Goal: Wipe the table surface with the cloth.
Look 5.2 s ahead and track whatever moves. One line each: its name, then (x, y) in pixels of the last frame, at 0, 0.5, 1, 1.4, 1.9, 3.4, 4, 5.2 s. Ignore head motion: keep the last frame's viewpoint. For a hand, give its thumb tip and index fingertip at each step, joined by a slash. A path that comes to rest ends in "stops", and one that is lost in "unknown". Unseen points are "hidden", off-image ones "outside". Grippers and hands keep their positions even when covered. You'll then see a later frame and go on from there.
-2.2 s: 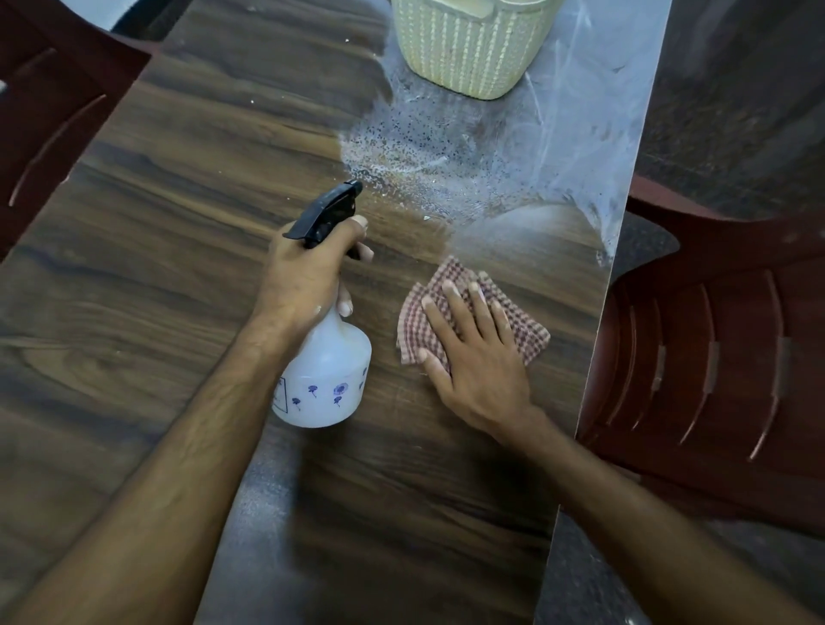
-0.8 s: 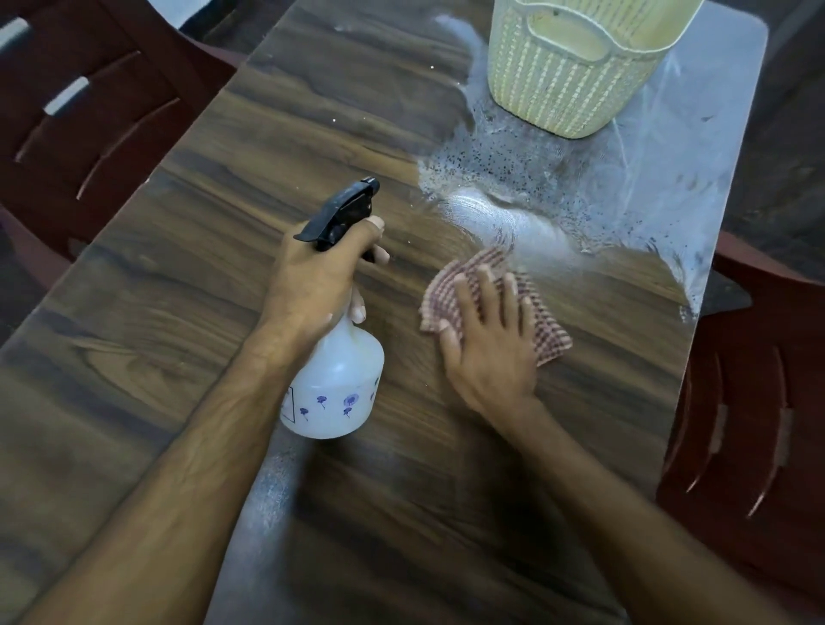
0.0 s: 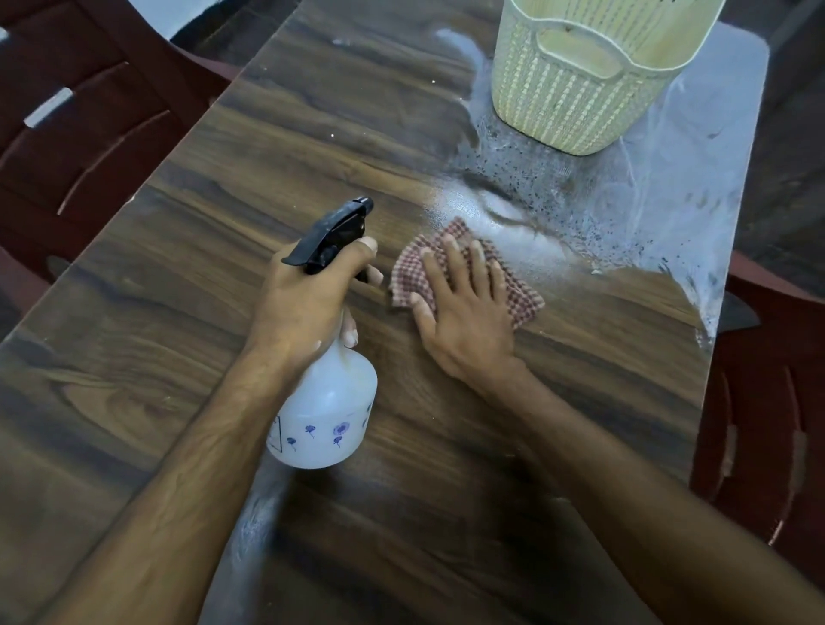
white spray bottle with black trigger: (327, 379) (359, 374) (441, 389) (489, 409) (523, 408) (491, 468) outside outside
red and white checkered cloth: (463, 277) (516, 250) (567, 255) (663, 274) (674, 346) (583, 246) (654, 490) outside
left hand: (369, 241)/(375, 266) (407, 240)/(405, 258) (509, 250)/(505, 263) (568, 272)/(559, 285) (603, 280)/(591, 293) (563, 311)/(556, 326) (656, 573)/(631, 569) unknown
right hand: (416, 294)/(430, 248) (472, 258)/(488, 219) (522, 264)/(535, 223) (617, 269)/(637, 235) (631, 354)/(644, 307) (559, 231)/(554, 221) (673, 447)/(621, 444) outside

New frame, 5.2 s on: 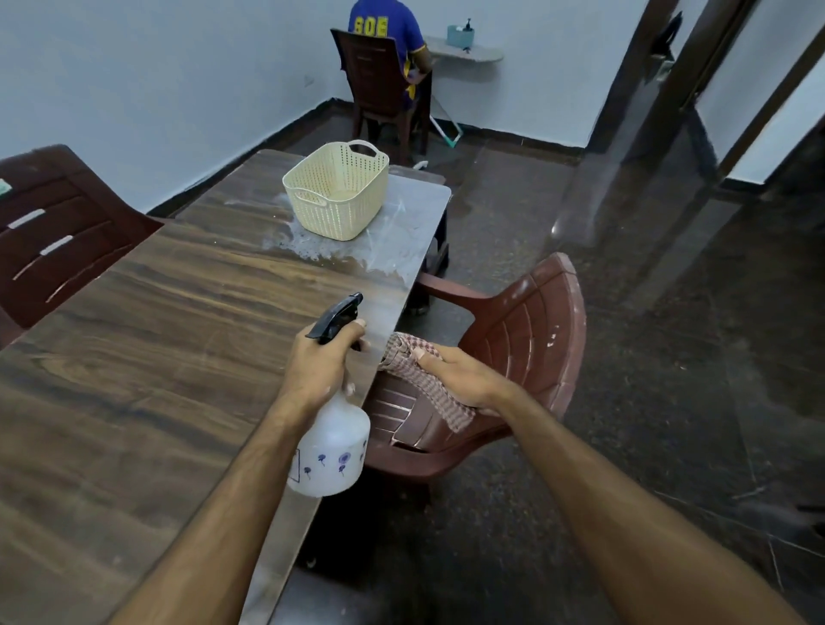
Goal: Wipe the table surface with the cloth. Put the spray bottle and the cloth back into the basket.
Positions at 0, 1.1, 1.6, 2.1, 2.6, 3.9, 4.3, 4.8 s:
white spray bottle with black trigger: (334, 424) (463, 305) (508, 272) (499, 244) (464, 222) (346, 180) (349, 197) (344, 201)
red and white checkered cloth: (429, 380) (516, 277) (534, 230) (513, 200) (467, 193) (332, 172) (354, 195) (358, 182)
cream plastic basket: (336, 191) (336, 191) (336, 191) (336, 191) (336, 191) (336, 191) (336, 191) (347, 168)
left hand: (360, 321)/(363, 330) (461, 230)/(466, 242) (489, 205)/(485, 218) (472, 190)/(476, 204) (428, 178)/(435, 190) (321, 149)/(316, 162) (343, 177)/(326, 186) (326, 184)/(314, 180)
right hand: (413, 352)/(400, 354) (509, 254)/(492, 259) (525, 210)/(506, 220) (500, 185)/(489, 195) (452, 184)/(453, 195) (328, 172)/(325, 182) (351, 196)/(336, 204) (356, 147)/(352, 148)

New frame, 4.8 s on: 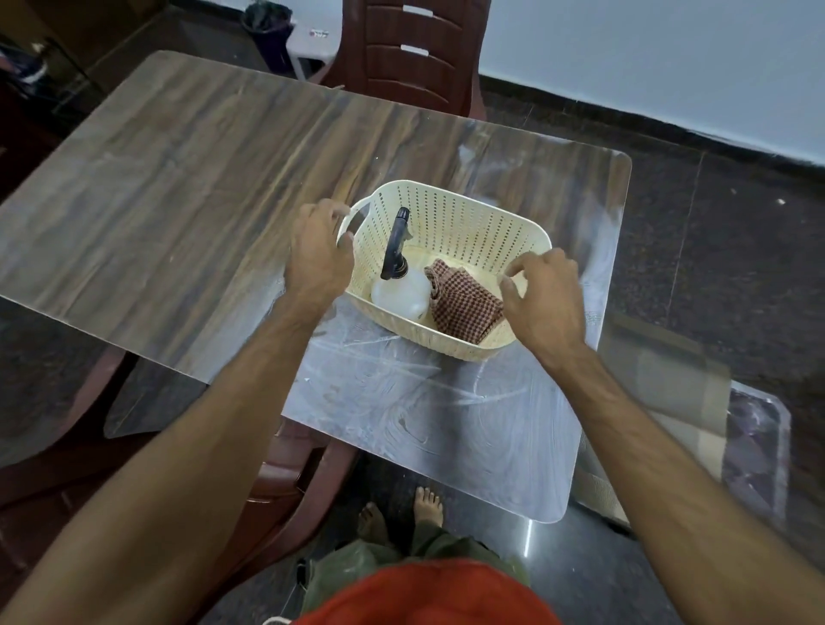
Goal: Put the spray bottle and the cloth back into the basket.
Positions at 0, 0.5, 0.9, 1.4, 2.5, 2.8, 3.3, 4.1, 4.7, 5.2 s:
white spray bottle with black trigger: (400, 283) (400, 283) (400, 283) (400, 283) (220, 219) (231, 225) (218, 213) (280, 287) (371, 381) (388, 409)
red and white checkered cloth: (464, 303) (464, 303) (464, 303) (464, 303) (269, 210) (266, 216) (257, 185) (348, 139) (462, 192) (490, 187)
cream plastic basket: (445, 269) (443, 268) (367, 225) (237, 180) (231, 195) stops
left hand: (340, 233)/(346, 214) (337, 261)/(339, 251) (258, 247)/(273, 243) (155, 228)/(169, 222) (216, 212)/(194, 198) (214, 203)/(203, 204) (204, 190)/(188, 192) (250, 224)/(254, 235) (365, 314)/(365, 327) (408, 337)/(403, 350)
right hand: (504, 275)/(511, 269) (530, 286)/(548, 267) (456, 206)/(463, 188) (317, 135)/(310, 116) (271, 224)/(267, 200) (255, 243)/(255, 214) (242, 177)/(255, 176) (357, 106)/(351, 121) (471, 158)/(461, 172) (504, 152)/(491, 165)

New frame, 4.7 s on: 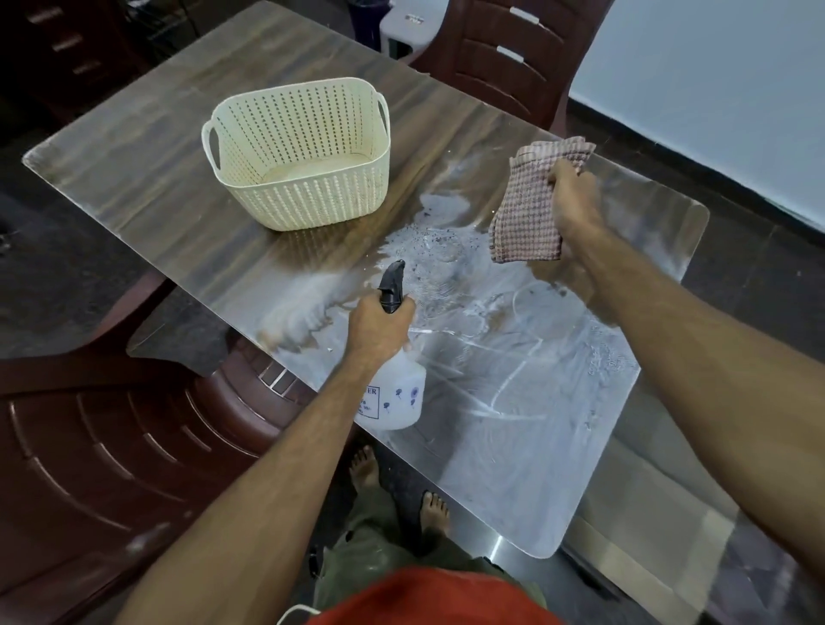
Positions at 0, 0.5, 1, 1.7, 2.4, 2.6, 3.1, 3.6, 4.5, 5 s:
white spray bottle with black trigger: (393, 367) (406, 402) (437, 437) (447, 450) (384, 470) (359, 484) (338, 537) (338, 508) (351, 366) (356, 323)
red and white checkered cloth: (534, 202) (569, 206) (620, 220) (638, 238) (581, 248) (546, 247) (478, 262) (450, 329) (453, 276) (463, 232)
left hand: (407, 300)/(404, 312) (444, 334)/(437, 345) (495, 379)/(484, 386) (507, 389)/(498, 386) (406, 380)/(397, 385) (379, 389)/(365, 395) (361, 439)/(350, 444) (362, 415)/(354, 413) (370, 289)/(369, 285) (370, 253)/(370, 252)
right hand: (555, 169)/(542, 182) (592, 172)/(575, 181) (646, 188)/(632, 197) (665, 205)/(653, 215) (603, 209)/(590, 228) (558, 207)/(548, 227) (486, 219)/(480, 236) (446, 350)/(454, 336) (415, 288)/(421, 259) (433, 232)/(443, 207)

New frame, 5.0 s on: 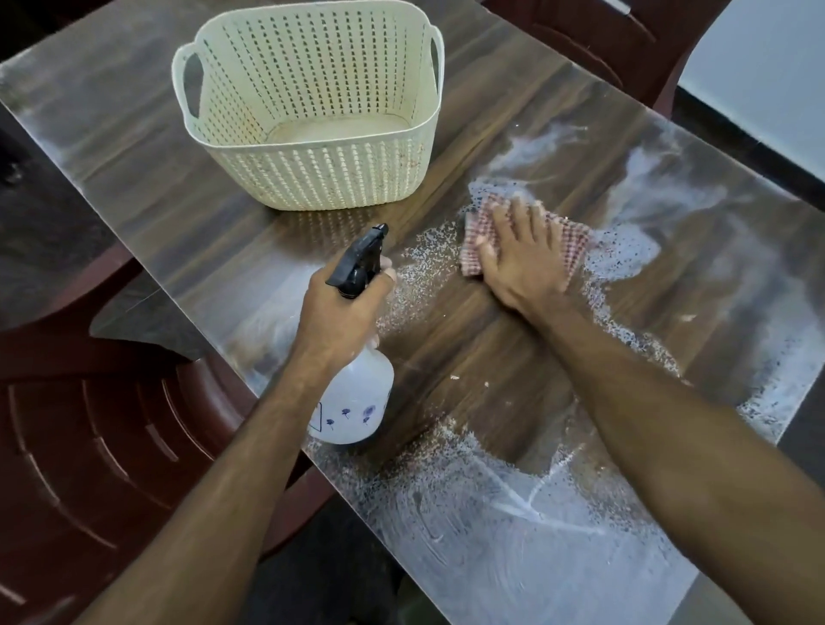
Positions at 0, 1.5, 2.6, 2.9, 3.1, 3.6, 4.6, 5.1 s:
white spray bottle with black trigger: (355, 370) (264, 421) (164, 561) (174, 601) (210, 617) outside outside outside
red and white checkered cloth: (523, 242) (399, 342) (304, 357) (399, 404) (381, 429) (482, 414) (576, 510) (604, 569)
left hand: (388, 269)/(390, 265) (270, 299)/(275, 290) (158, 427)/(173, 411) (174, 463)/(189, 445) (221, 481)/(232, 463) (289, 487)/(298, 475) (371, 535)/(375, 532) (433, 502)/(443, 519)
right hand: (482, 237)/(500, 203) (355, 368)/(359, 312) (254, 389)/(258, 334) (353, 426)/(358, 367) (329, 455)/(341, 390) (429, 426)/(449, 368) (522, 510)/(546, 452) (551, 572)/(569, 501)

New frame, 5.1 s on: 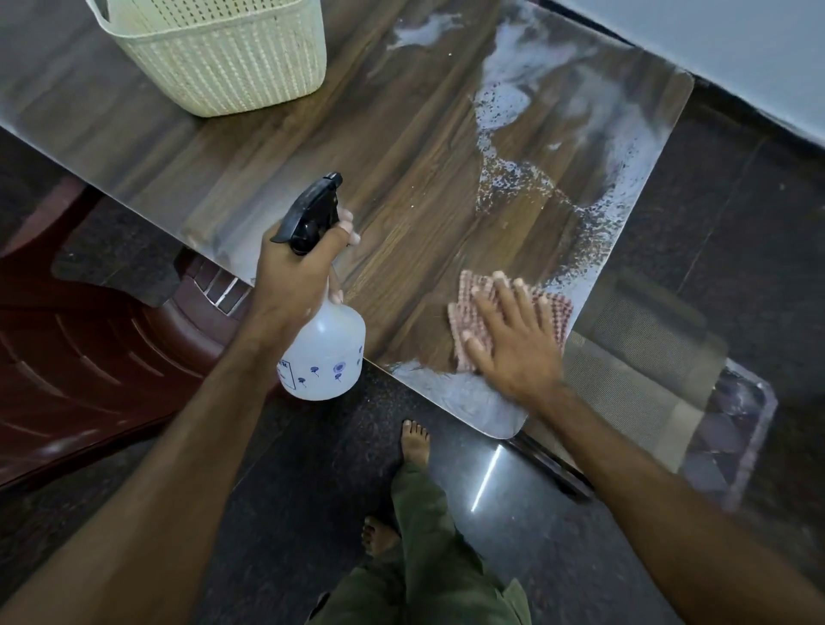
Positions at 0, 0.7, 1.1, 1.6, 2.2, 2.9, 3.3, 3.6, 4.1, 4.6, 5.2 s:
white spray bottle with black trigger: (325, 327) (351, 276) (336, 225) (378, 186) (396, 170) (414, 174) (412, 204) (406, 229) (371, 309) (329, 419) (292, 445)
red and white checkered cloth: (509, 322) (421, 266) (501, 219) (492, 145) (495, 103) (573, 137) (527, 173) (578, 226) (554, 282) (487, 374) (456, 384)
left hand: (345, 223)/(350, 221) (369, 180)/(373, 174) (346, 126)/(349, 125) (397, 96)/(398, 100) (413, 87)/(416, 87) (442, 88)/(441, 96) (440, 115)/(439, 119) (436, 138)/(437, 139) (402, 211)/(403, 209) (357, 309)/(362, 305) (320, 332)/(326, 332)
right hand: (470, 331)/(481, 289) (382, 281)/(385, 241) (460, 218)/(478, 190) (455, 145)/(471, 122) (460, 100)/(474, 79) (538, 135)/(556, 115) (492, 173)/(506, 148) (539, 223)/(559, 200) (512, 284)/(532, 250) (448, 384)/(457, 338) (418, 397)/(428, 350)

